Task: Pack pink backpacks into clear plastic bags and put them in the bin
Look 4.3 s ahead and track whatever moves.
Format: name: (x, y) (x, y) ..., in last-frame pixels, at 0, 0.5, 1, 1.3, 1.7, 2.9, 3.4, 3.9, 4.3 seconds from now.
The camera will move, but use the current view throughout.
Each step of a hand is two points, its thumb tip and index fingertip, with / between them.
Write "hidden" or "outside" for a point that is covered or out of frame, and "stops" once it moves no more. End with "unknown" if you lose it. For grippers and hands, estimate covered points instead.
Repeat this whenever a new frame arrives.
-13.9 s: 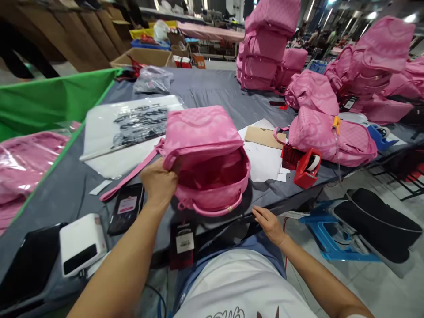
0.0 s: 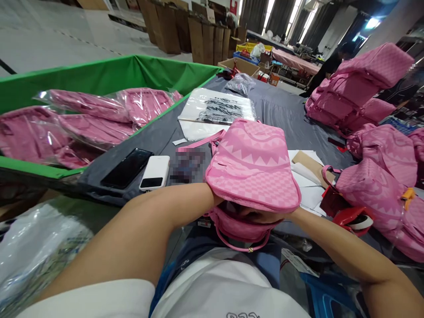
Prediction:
pink patterned backpack: hidden hidden (253, 183) (252, 186) (257, 188) (256, 178) (262, 174) (258, 182) (253, 185)

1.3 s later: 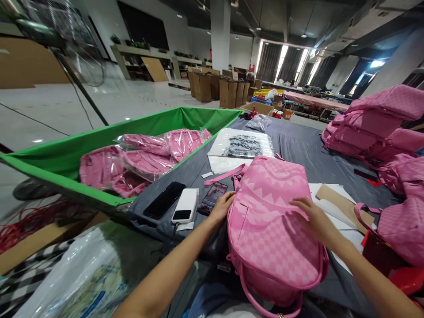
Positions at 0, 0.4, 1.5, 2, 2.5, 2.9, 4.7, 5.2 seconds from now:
pink patterned backpack: (275, 225) (280, 228) (278, 216) (284, 211) (280, 221) (276, 224) (284, 226) (284, 226)
left hand: (236, 195)/(235, 195) (241, 199)/(240, 199) (286, 275)/(281, 280) (292, 259)/(288, 262) (289, 261)/(294, 256) (288, 279)/(297, 270) (217, 204)/(213, 193) (226, 195)/(225, 183)
right hand: (293, 212)/(286, 207) (245, 202)/(242, 202) (242, 190)/(240, 188) unknown

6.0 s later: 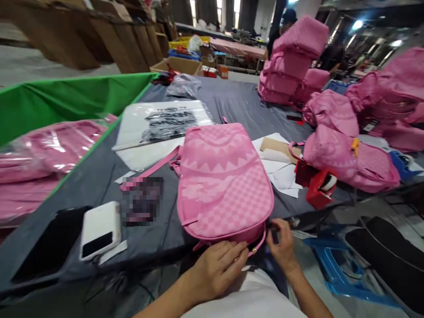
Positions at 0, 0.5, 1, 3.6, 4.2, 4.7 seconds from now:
pink patterned backpack: (224, 184) (237, 174) hidden (209, 183) (207, 170) (208, 171)
thin white tissue paper sheet: hidden hidden hidden (289, 175) (290, 175) (279, 253)
left hand: (238, 260)/(247, 251) (270, 226)/(265, 228) unknown

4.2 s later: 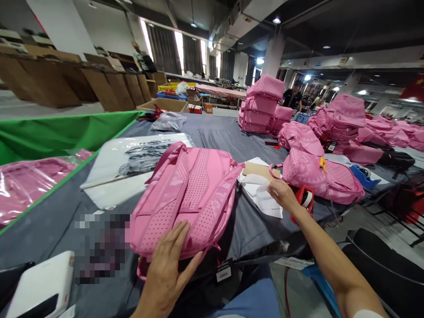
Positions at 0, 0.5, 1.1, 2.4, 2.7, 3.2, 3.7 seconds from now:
thin white tissue paper sheet: (266, 194) (258, 276) (222, 284) stops
left hand: (202, 253)/(197, 226) (257, 273)/(250, 273) (222, 270)/(216, 254) (224, 274)/(230, 266) (209, 273)/(210, 273) (206, 251)/(205, 250) (208, 247)/(205, 248)
right hand: (266, 192)/(265, 194) (265, 278)/(266, 263) (272, 289)/(272, 292) (206, 250)/(215, 249) (207, 252)/(214, 249) (211, 249)/(217, 247) (214, 240)/(213, 243)

